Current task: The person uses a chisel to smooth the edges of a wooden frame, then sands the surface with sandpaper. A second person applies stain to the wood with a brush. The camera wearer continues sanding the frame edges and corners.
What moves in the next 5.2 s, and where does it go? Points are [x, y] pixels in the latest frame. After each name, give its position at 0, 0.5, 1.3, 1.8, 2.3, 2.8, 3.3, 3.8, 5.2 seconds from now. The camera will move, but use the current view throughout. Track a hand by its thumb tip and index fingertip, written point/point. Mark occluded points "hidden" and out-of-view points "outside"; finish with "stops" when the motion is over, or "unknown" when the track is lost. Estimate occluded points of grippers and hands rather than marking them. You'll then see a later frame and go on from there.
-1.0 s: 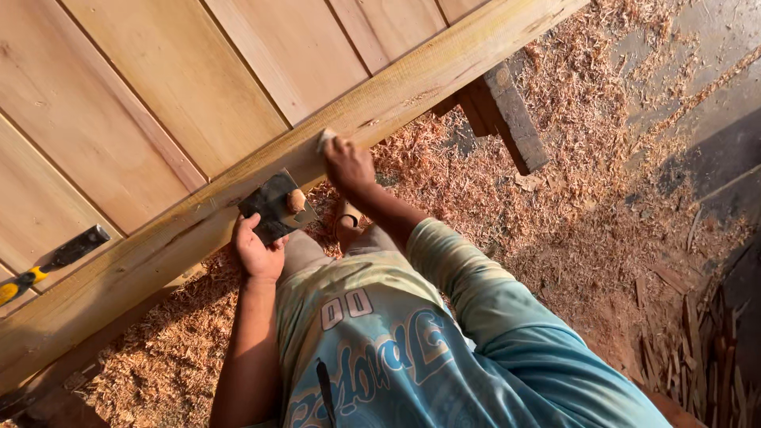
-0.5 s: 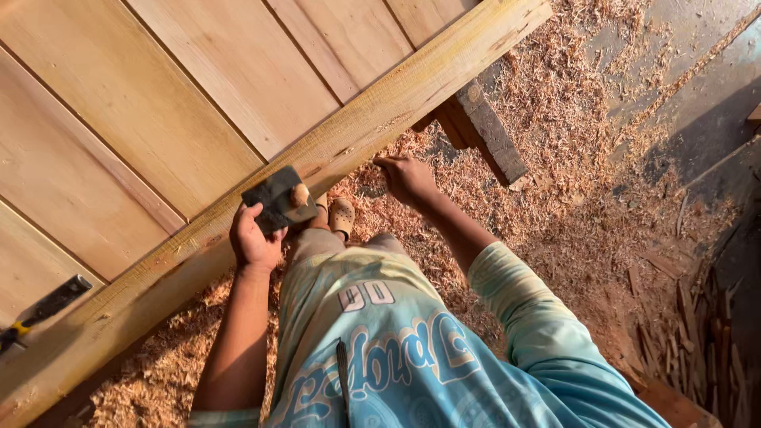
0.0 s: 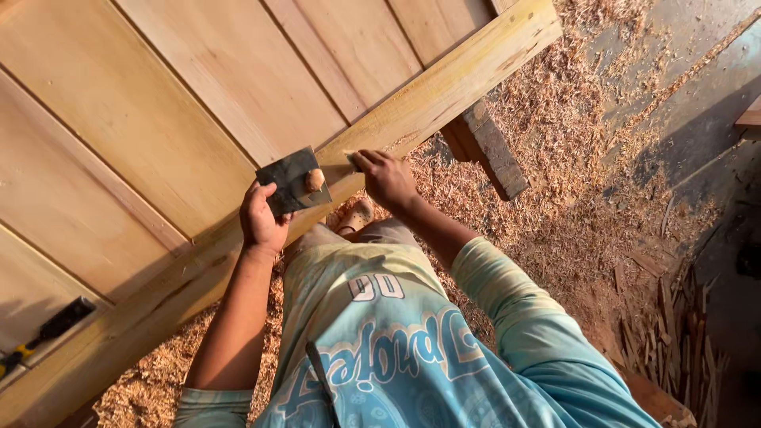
dark square plate with putty lump: [294, 182] [370, 141] [506, 134] [497, 129] [494, 132] [510, 98] [547, 56] [493, 58] [514, 58]
small dark putty scraper: [354, 159] [465, 125] [547, 34] [537, 74] [482, 82] [564, 34] [646, 29] [555, 14] outside
left hand: [270, 177]/[275, 172] [350, 140]/[354, 132] [493, 141]/[496, 137] [483, 138]/[485, 132] [478, 140]/[476, 126] [495, 108]/[496, 101] [537, 64]/[532, 62] [493, 81]/[484, 72] [500, 74]/[504, 67]
right hand: [364, 169]/[347, 159] [473, 129]/[463, 122] [557, 38]/[545, 37] [542, 70]/[528, 68] [498, 73]/[490, 77] [582, 30]/[565, 38] [679, 2]/[628, 28] [565, 1]/[542, 11] outside

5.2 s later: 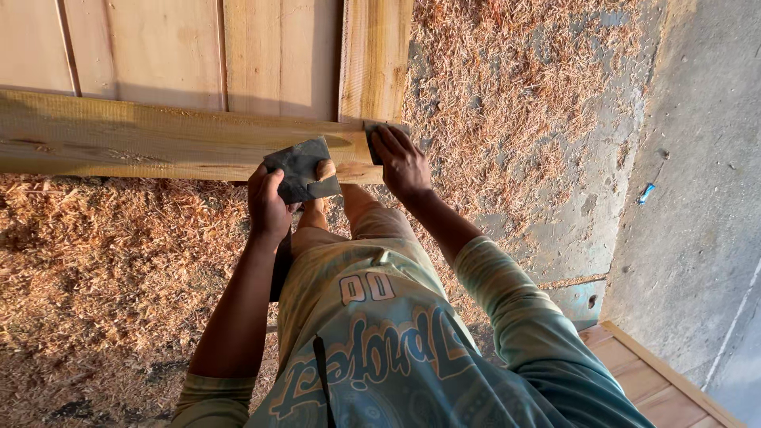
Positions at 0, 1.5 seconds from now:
dark square plate with putty lump: [302, 170] [287, 178]
small dark putty scraper: [377, 141] [353, 140]
left hand: [277, 173]/[287, 170] [263, 180]/[271, 175]
right hand: [388, 143]/[373, 134] [376, 138]/[360, 125]

